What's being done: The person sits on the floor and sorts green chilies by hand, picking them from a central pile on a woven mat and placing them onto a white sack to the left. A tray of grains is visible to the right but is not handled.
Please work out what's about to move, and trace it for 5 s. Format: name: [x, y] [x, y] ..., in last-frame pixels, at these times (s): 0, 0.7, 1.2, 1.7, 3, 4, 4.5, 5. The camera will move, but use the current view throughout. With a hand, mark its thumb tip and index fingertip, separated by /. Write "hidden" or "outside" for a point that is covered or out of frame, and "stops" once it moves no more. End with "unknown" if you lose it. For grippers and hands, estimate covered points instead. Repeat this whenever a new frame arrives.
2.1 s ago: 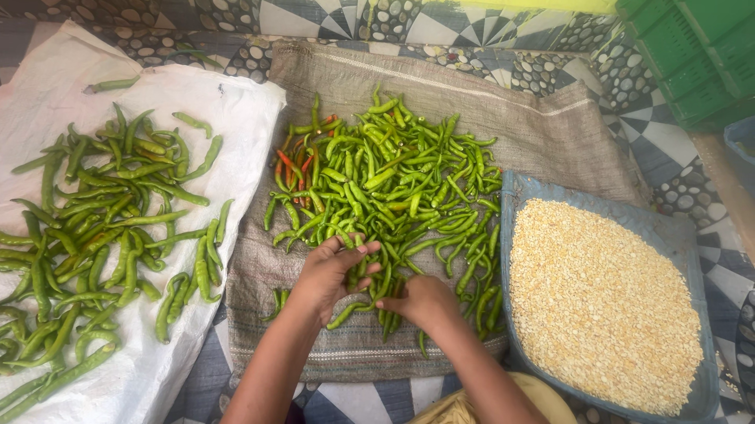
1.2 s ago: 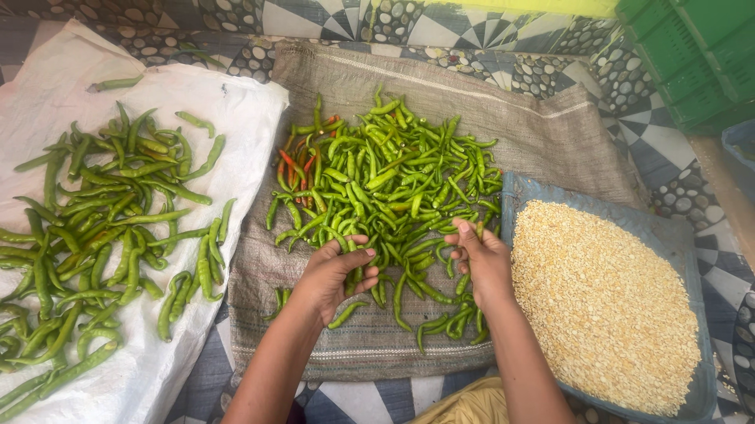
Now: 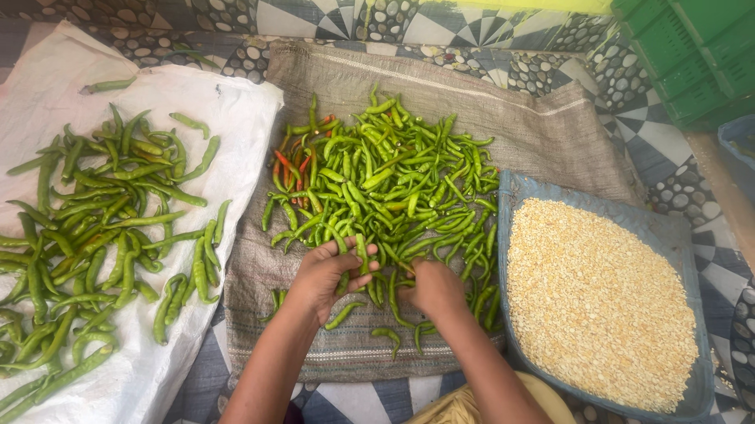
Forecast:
bunch of green chilies: [350, 260] [350, 261] [349, 262] [350, 266] [363, 276] [374, 279] [388, 294] [396, 285]
small bunch of green chilies: [409, 276] [414, 270] [418, 268] [424, 271] [416, 271] [429, 253] [424, 263] [459, 237]
left hand: [358, 259]/[362, 243] [354, 250]/[361, 241] [354, 252]/[358, 245] [353, 249]/[357, 247] [367, 266]/[377, 256] [388, 270]/[391, 258] [350, 236]/[403, 261] [401, 285]/[408, 259]
right hand: [402, 291]/[415, 276] [402, 289]/[408, 281] [399, 284]/[408, 277] [411, 283]/[414, 278] [417, 263]/[393, 240] [431, 243]/[424, 221] [414, 255]/[401, 223] [450, 226]/[445, 205]

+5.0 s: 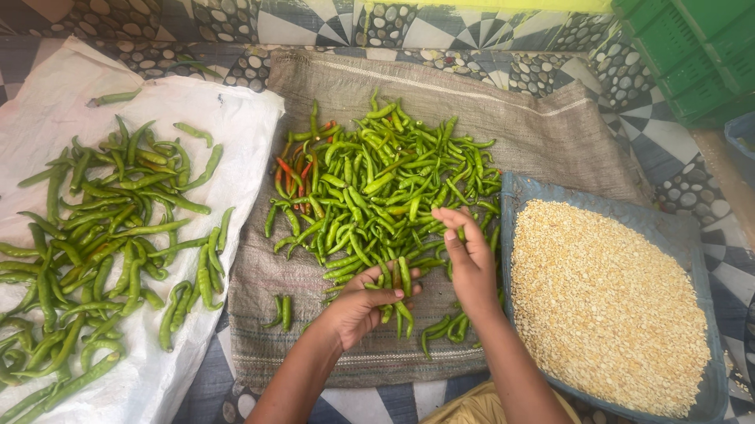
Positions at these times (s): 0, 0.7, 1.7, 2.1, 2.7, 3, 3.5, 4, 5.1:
bunch of green chilies: [395, 291] [376, 282] [332, 287] hidden hidden hidden hidden hidden hidden
small bunch of green chilies: [458, 241] [406, 293] hidden hidden hidden hidden hidden hidden hidden
left hand: [400, 291]/[407, 264] [381, 286]/[387, 269] [337, 274]/[338, 258] [33, 178]/[57, 184] [361, 322]/[330, 283] [345, 289]/[336, 273] [361, 294]/[320, 241] [360, 285]/[344, 240] [341, 262]/[346, 244]
right hand: [448, 230]/[443, 209] [401, 272]/[396, 259] [398, 283]/[403, 268] [402, 271]/[411, 258] [361, 310]/[340, 261] [388, 274]/[393, 258] [386, 263]/[415, 222] [363, 284]/[362, 254] [411, 290]/[401, 270]

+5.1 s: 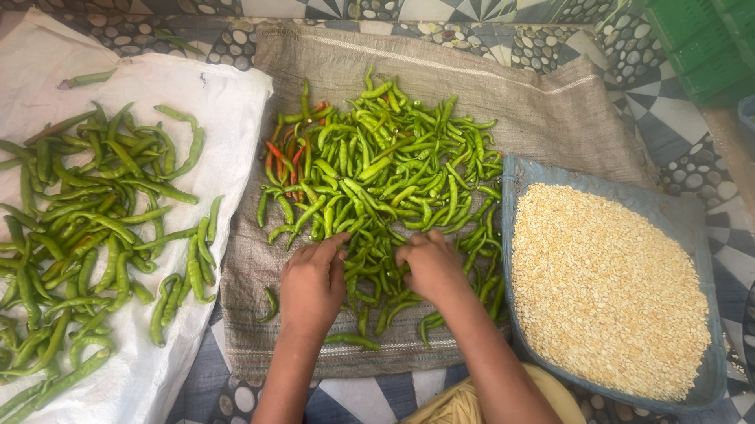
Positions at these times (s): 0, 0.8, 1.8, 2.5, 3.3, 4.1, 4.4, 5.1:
few long green chilies: hidden hidden hidden [323, 264] [334, 279] [341, 274] [347, 269] [343, 258]
handful of green chilies: hidden [401, 265] [436, 247] [425, 264] [430, 249] [410, 234] [426, 251] [415, 308]
left hand: [338, 255]/[343, 236] [344, 267]/[331, 250] [345, 284]/[343, 268] [356, 287]/[336, 275] [342, 287]/[372, 231] [352, 256]/[361, 242] [339, 264]/[352, 232] [308, 250]/[344, 226]
right hand: [412, 282]/[401, 261] [395, 277]/[393, 268] [423, 256]/[427, 239] [420, 283]/[436, 268] [419, 259]/[433, 260] [392, 240]/[410, 243] [433, 215]/[413, 217] [428, 330]/[436, 317]

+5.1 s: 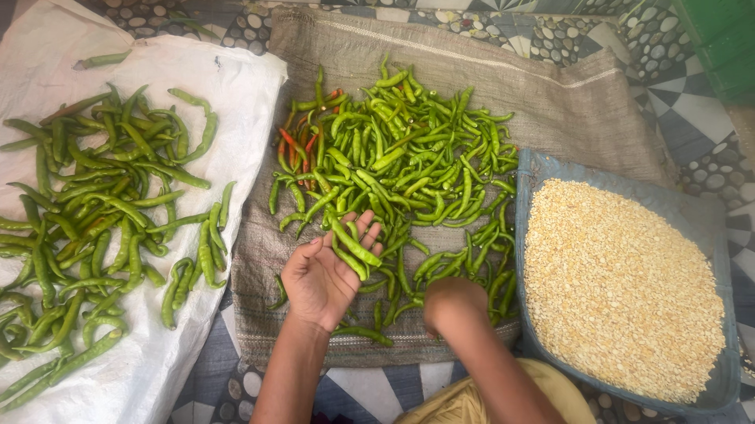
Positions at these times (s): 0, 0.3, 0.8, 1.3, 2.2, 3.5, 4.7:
few long green chilies: [353, 247] [353, 249] [356, 264] [355, 267] [369, 254] [226, 140] [226, 140]
handful of green chilies: [422, 300] [417, 321] [415, 262] [423, 243] [418, 269] hidden hidden
left hand: [319, 238]/[354, 215] [317, 239]/[355, 214] [355, 242]/[362, 217] [365, 250]/[372, 238] [381, 259]/[375, 260] [340, 247]/[325, 231] [384, 250]/[377, 196]
right hand: [434, 322]/[442, 310] [417, 313]/[428, 309] [418, 235]/[405, 245] [432, 203]/[415, 199] [393, 230]/[381, 237] [403, 228]/[426, 205] [423, 236]/[420, 232]

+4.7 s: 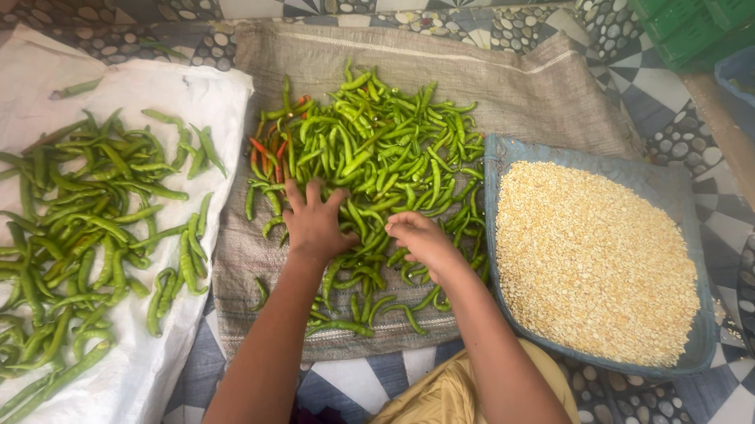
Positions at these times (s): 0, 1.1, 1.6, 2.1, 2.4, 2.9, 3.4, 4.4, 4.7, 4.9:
pair of green chilies: hidden hidden hidden hidden hidden [328, 253] [322, 242] [310, 239] stops
small bunch of green chilies: hidden hidden hidden hidden hidden [399, 254] [385, 213] [375, 221] [374, 216] [371, 216]
left hand: [352, 242]/[341, 190] [317, 267]/[307, 241] [311, 249]/[296, 241] [338, 264]/[328, 256] [341, 273]/[336, 262] [326, 237]/[326, 229] [303, 247]/[330, 191] [284, 220]/[309, 190] [283, 217]/[306, 187] [291, 221]/[302, 193]
right hand: [387, 225]/[387, 222] [351, 254]/[329, 225] [391, 244]/[387, 225] [386, 256]/[381, 246] [393, 275]/[396, 271] [392, 268]/[392, 264] [418, 182]/[372, 189] [432, 187]/[363, 204] [438, 183]/[360, 198] [421, 187]/[367, 197]

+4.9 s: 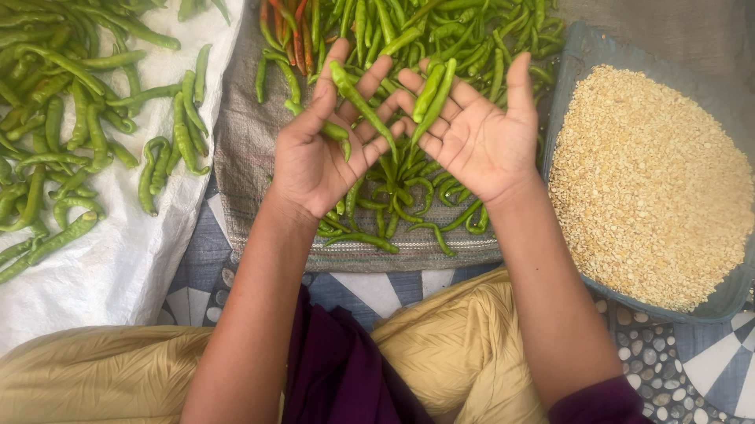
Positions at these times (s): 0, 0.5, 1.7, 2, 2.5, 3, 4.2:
pair of green chilies: [355, 115] [364, 131] [373, 58] [355, 52] [406, 97] [374, 133] [402, 131]
small bunch of green chilies: [433, 97] [414, 128] [474, 88] [479, 90] [451, 109] [445, 107] [423, 107]
left hand: [328, 86]/[342, 47] [372, 148]/[357, 116] [381, 90]/[378, 74] [379, 41]/[362, 58] [406, 67]/[421, 66] [356, 91]/[382, 93] [404, 97]/[395, 84]
right hand: [520, 60]/[429, 68] [390, 130]/[400, 119] [445, 95]/[454, 86] [476, 71]/[470, 58] [465, 93]/[445, 76] [451, 106]/[435, 73] [407, 114]/[406, 90]

